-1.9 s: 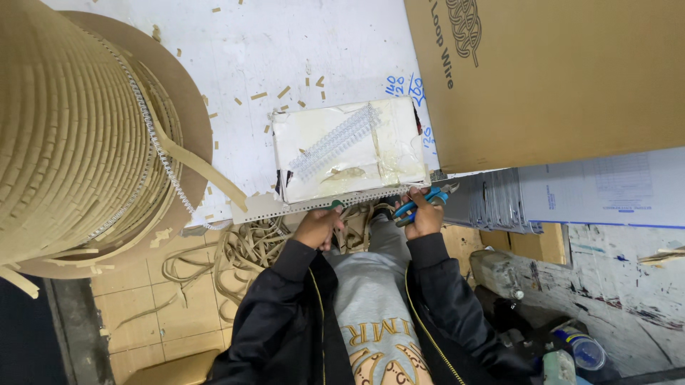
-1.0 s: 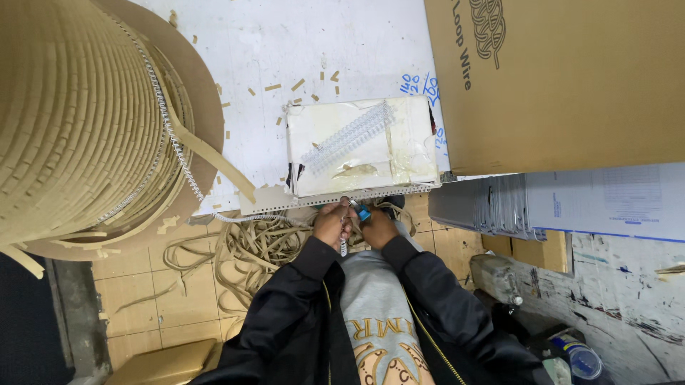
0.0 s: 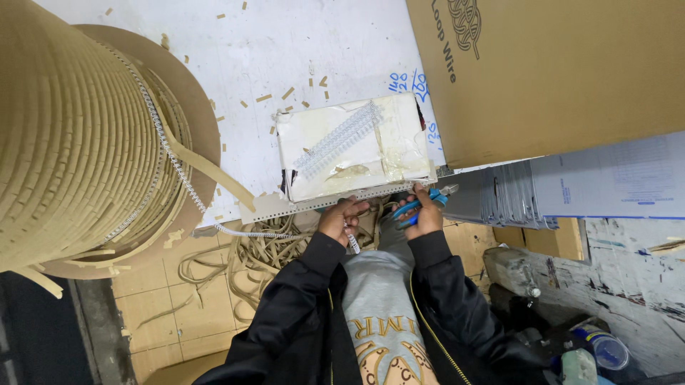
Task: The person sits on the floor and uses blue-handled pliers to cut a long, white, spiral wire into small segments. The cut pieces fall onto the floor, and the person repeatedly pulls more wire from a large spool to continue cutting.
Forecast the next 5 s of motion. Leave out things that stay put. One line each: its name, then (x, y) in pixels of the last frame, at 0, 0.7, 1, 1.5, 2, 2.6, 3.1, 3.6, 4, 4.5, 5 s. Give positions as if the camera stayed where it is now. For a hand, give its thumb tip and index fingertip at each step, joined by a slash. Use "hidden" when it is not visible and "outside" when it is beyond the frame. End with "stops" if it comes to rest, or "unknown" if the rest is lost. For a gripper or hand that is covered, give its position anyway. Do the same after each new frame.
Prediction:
blue-handled cutting pliers: (426, 201) (441, 200) (415, 163) (390, 195) (427, 205) (431, 199) (367, 216) (364, 218) (422, 202) (437, 206) (397, 152)
long white spiral wire: (241, 233) (227, 226) (229, 231) (232, 224) (243, 240) (239, 241) (241, 233) (242, 231) (245, 235) (240, 229) (232, 227)
short white spiral wire segment: (385, 194) (384, 206) (339, 148) hidden hidden hidden hidden hidden hidden hidden hidden
short white spiral wire segment: hidden hidden hidden hidden hidden hidden hidden hidden (386, 193) (389, 204) (341, 150)
left hand: (354, 200)/(359, 200) (352, 221)/(352, 212) (319, 187)/(311, 171) (339, 202)/(348, 197) (374, 232)/(372, 234) (341, 205)/(347, 220) (344, 207)/(349, 206) (355, 198)/(356, 218) (355, 203)/(357, 201) (360, 214)/(363, 207) (320, 185)/(310, 169)
right hand: (417, 184)/(412, 195) (420, 187)/(418, 191) (400, 151)/(390, 149) (363, 206)/(362, 195) (409, 199)/(411, 202) (414, 187)/(416, 190) (367, 227)/(369, 212) (358, 228)/(364, 231) (413, 188)/(405, 195) (424, 190)/(417, 203) (383, 142)/(372, 140)

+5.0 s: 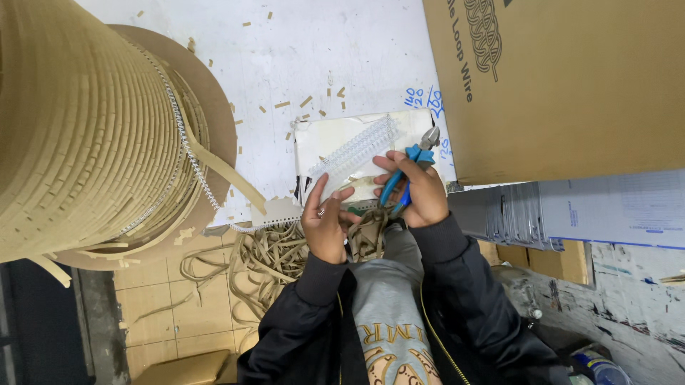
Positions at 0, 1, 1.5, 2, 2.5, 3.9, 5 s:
blue-handled cutting pliers: (412, 166) (443, 212) (443, 212) (377, 228) (369, 226) (435, 217) (422, 181)
long white spiral wire: (246, 229) (253, 239) (251, 237) (262, 235) (263, 237) (263, 238) (266, 232)
short white spiral wire segment: hidden hidden hidden hidden hidden (395, 207) (359, 160)
left hand: (334, 194)/(325, 177) (374, 240)/(373, 247) (356, 214)/(358, 232) (355, 212)/(360, 220) (362, 206)/(361, 219) (364, 212)/(368, 213) (346, 204)/(342, 187)
right hand: (399, 155)/(387, 153) (429, 200)/(432, 204) (425, 198)/(428, 204) (374, 236)/(375, 226) (363, 233)/(369, 239) (430, 197)/(427, 205) (407, 174)/(397, 166)

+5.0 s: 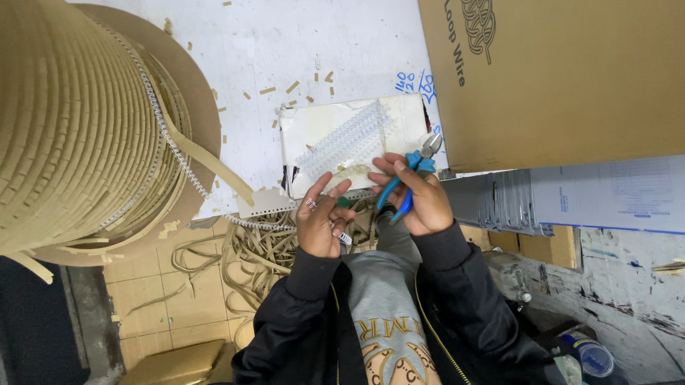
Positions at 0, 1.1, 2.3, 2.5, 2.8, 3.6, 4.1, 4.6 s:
blue-handled cutting pliers: (412, 169) (436, 202) (366, 219) (361, 216) (362, 216) (430, 203) (429, 200) (450, 186)
long white spiral wire: (252, 224) (241, 245) (257, 227) (257, 227) (259, 230) (258, 228) (257, 228) (260, 222)
left hand: (334, 194)/(330, 176) (366, 239)/(359, 249) (345, 201)/(352, 212) (346, 201)/(355, 215) (356, 200)/(358, 212) (356, 203)/(357, 204) (358, 203)/(355, 206) (353, 206)/(353, 200)
right hand: (396, 162)/(386, 154) (420, 191)/(422, 193) (359, 228)/(365, 219) (361, 223)/(363, 208) (355, 222)/(363, 230) (422, 186)/(417, 193) (415, 187)/(415, 195) (439, 172)/(425, 167)

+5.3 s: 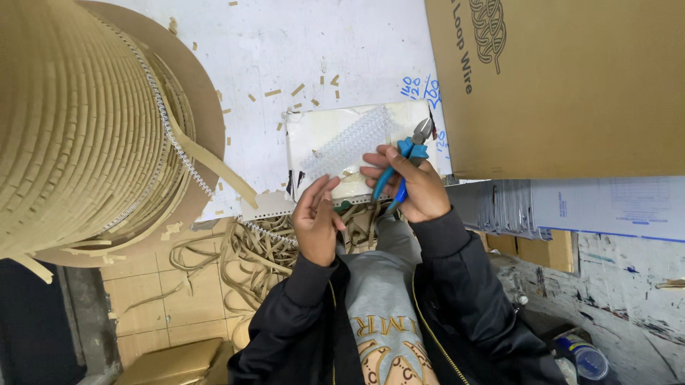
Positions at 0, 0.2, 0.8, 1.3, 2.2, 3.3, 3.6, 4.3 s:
blue-handled cutting pliers: (406, 156) (415, 161) (381, 234) (433, 205) (437, 206) (362, 217) (362, 219) (423, 214)
long white spiral wire: (255, 227) (255, 227) (266, 236) (262, 223) (250, 172) (251, 169) (253, 170) (255, 174)
left hand: (326, 199)/(326, 177) (324, 203)/(323, 183) (369, 214)/(379, 232) (337, 230)/(325, 230) (344, 225)/(340, 223) (345, 206)/(353, 213) (353, 205)/(354, 211) (357, 203)/(361, 203)
right hand: (392, 150)/(377, 149) (398, 154)/(388, 148) (351, 251)/(359, 250) (416, 194)/(418, 199) (422, 191)/(427, 194) (356, 226)/(358, 213) (356, 226)/(358, 215) (425, 195)/(409, 200)

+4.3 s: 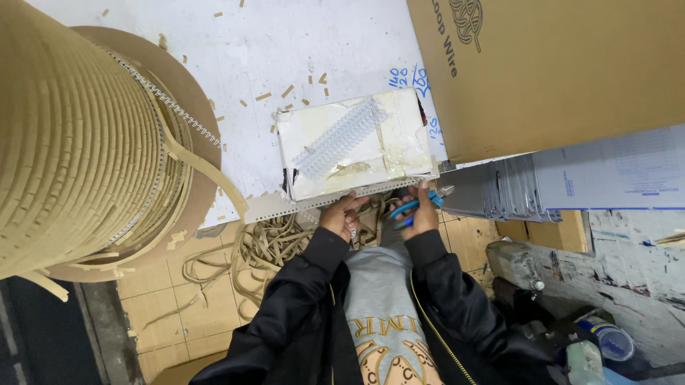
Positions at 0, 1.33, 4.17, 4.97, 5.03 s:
blue-handled cutting pliers: (422, 202) (403, 154) (420, 163) (414, 212) (429, 204)
long white spiral wire: (252, 176) (248, 176) (243, 278) (249, 250) (255, 246)
short white spiral wire segment: (385, 187) (342, 146) hidden hidden hidden
left hand: (355, 196)/(359, 196) (289, 223)/(297, 217) outside (372, 246)/(364, 257) (370, 247)/(363, 259)
right hand: (422, 182)/(407, 189) (388, 145)/(378, 151) (399, 162)/(400, 169) (397, 207)/(399, 208) (412, 197)/(415, 198)

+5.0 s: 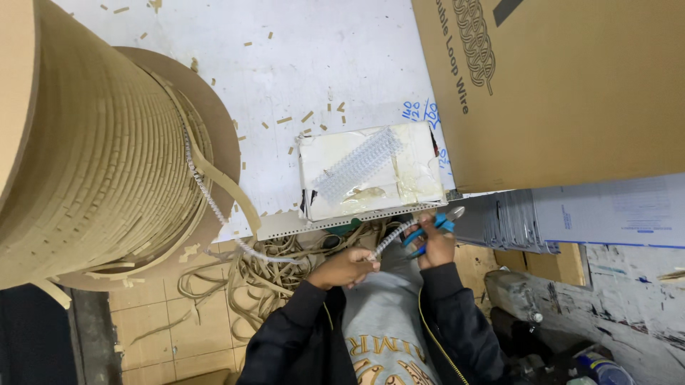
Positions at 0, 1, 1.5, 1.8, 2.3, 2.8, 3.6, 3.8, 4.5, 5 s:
blue-handled cutting pliers: (436, 226) (446, 217) (413, 235) (375, 234) (371, 233) (432, 221) (421, 182) (415, 180) (403, 236) (444, 219)
long white spiral wire: (265, 258) (255, 251) (238, 243) (257, 251) (241, 244) (238, 243) (241, 244) (244, 246) (260, 246) (246, 242)
short white spiral wire segment: hidden hidden hidden hidden hidden (396, 210) (361, 171) hidden hidden hidden
left hand: (378, 264)/(371, 275) (350, 228)/(354, 242) (349, 223)/(356, 239) (356, 226)/(360, 227) (366, 215)/(369, 227) (367, 219)/(367, 219) (340, 212)/(338, 195) (340, 220)/(334, 197) (392, 222)/(398, 228) (362, 243)/(360, 254)
right hand: (419, 218)/(422, 219) (432, 206)/(436, 208) (400, 225)/(400, 238) (376, 247)/(377, 229) (369, 243)/(375, 248) (424, 205)/(417, 214) (407, 175)/(394, 175) (401, 171)/(388, 169) (386, 235)/(390, 237) (430, 205)/(431, 209)

